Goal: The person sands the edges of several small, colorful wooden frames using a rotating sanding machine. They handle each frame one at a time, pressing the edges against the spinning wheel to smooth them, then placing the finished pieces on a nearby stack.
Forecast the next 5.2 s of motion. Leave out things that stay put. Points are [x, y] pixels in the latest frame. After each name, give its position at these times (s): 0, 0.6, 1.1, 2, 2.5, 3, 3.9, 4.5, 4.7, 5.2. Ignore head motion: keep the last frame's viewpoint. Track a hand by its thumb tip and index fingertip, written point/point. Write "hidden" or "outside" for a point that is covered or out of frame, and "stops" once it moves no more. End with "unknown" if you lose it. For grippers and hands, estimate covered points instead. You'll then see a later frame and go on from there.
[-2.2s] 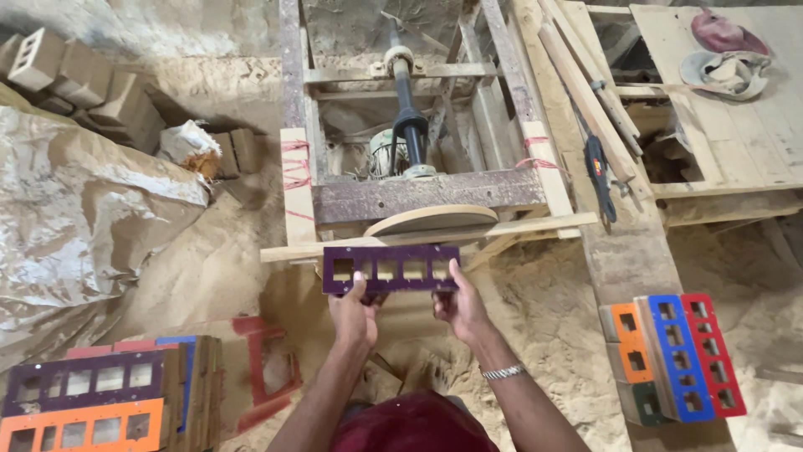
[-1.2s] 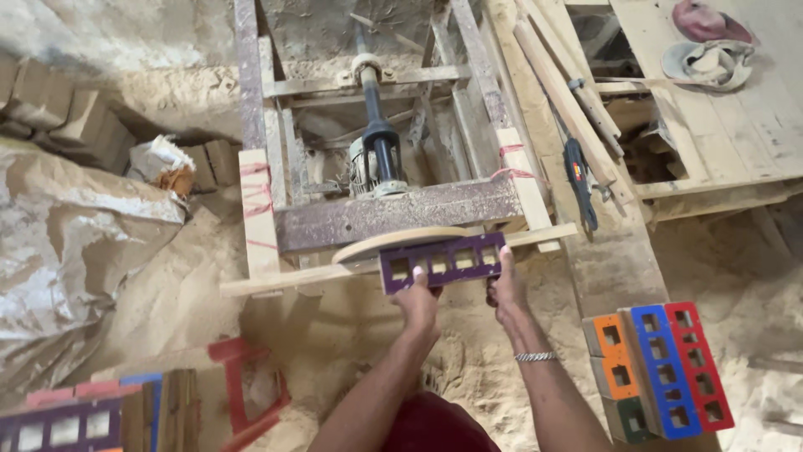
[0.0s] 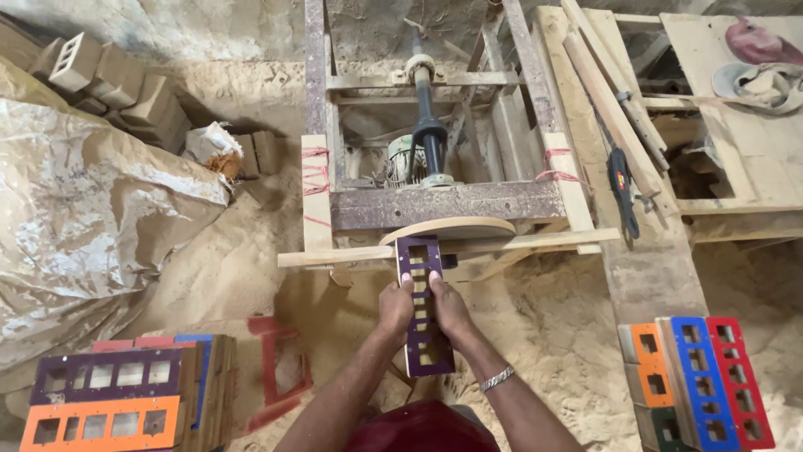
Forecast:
dark purple wooden frame: [424, 306] [503, 294] [528, 348] [466, 302] [475, 295] [458, 350] [433, 310] [387, 299] [435, 352] [481, 273]
left hand: [406, 277]/[417, 286] [489, 268]/[492, 274] [490, 320]/[492, 314] [422, 269]/[434, 273] [429, 266]/[432, 265] [463, 316]/[459, 302] [406, 344]/[425, 342] [335, 296]/[336, 296] [382, 358]/[377, 325] [432, 264]/[441, 258]
right hand: [438, 273]/[419, 292] [518, 266]/[497, 279] [537, 319]/[529, 312] [521, 310]/[492, 323] [529, 296]/[509, 309] [493, 345]/[496, 320] [456, 255]/[449, 269] [449, 285]/[442, 294] [489, 338]/[475, 336] [529, 263]/[519, 273]

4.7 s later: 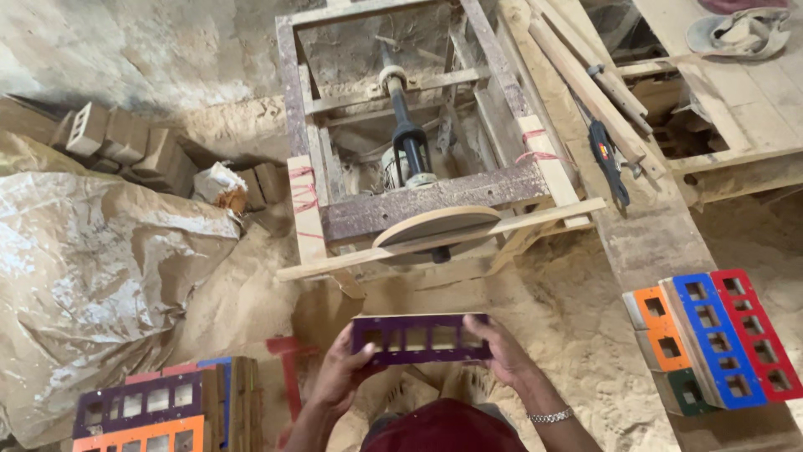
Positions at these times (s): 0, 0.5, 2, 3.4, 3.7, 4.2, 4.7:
dark purple wooden frame: [420, 339] [464, 254] [424, 306] [650, 346] [795, 373] [687, 333] [713, 340]
left hand: [371, 352]/[365, 323] [413, 259]/[423, 252] [393, 340]/[405, 333] [533, 362]/[530, 345] [631, 370]/[623, 361] [601, 360]/[595, 348] [627, 367]/[609, 361]
right hand: [468, 318]/[459, 319] [503, 242]/[498, 254] [441, 254]/[431, 268] [544, 380]/[605, 352] [628, 392]/[684, 357] [626, 416]/[640, 368] [641, 390]/[663, 380]

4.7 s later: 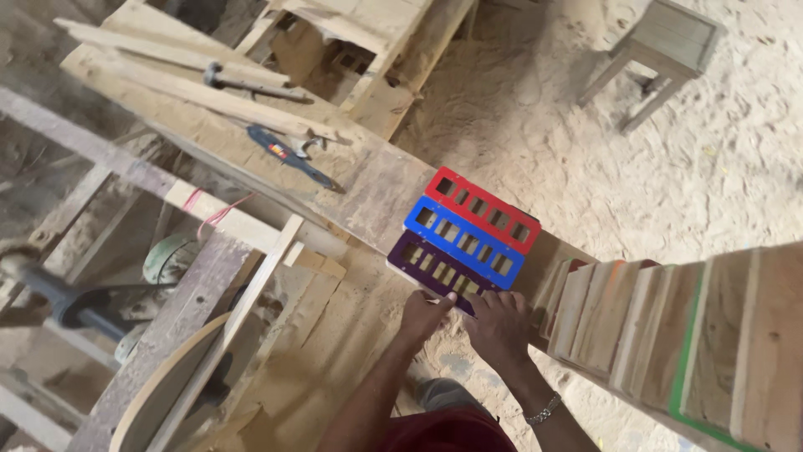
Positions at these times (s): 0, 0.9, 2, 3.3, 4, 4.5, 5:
dark purple wooden frame: [444, 275] hidden [431, 288] stops
magenta wooden frame: hidden outside outside [169, 441] [215, 358] outside outside
left hand: [453, 295]/[442, 297] outside outside outside/[192, 451] [265, 349]/[267, 353] outside outside/[232, 450]

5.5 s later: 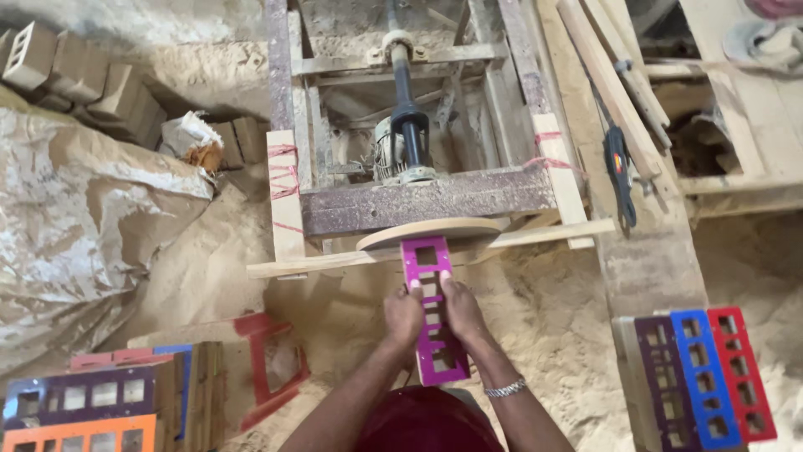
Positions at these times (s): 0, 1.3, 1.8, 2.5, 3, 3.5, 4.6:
magenta wooden frame: [434, 310] [366, 283] [381, 269] [515, 260] [446, 361] [412, 320] [486, 357]
left hand: [415, 293]/[422, 296] [331, 294]/[323, 282] [351, 284]/[344, 272] [478, 276]/[482, 275] [434, 346]/[435, 329] [393, 296]/[403, 306] [446, 333]/[449, 324]
right hand: [449, 278]/[433, 300] [429, 278]/[415, 296] [447, 256]/[434, 279] [584, 258]/[558, 274] [464, 322]/[460, 323] [422, 278]/[410, 300] [495, 327]/[498, 320]

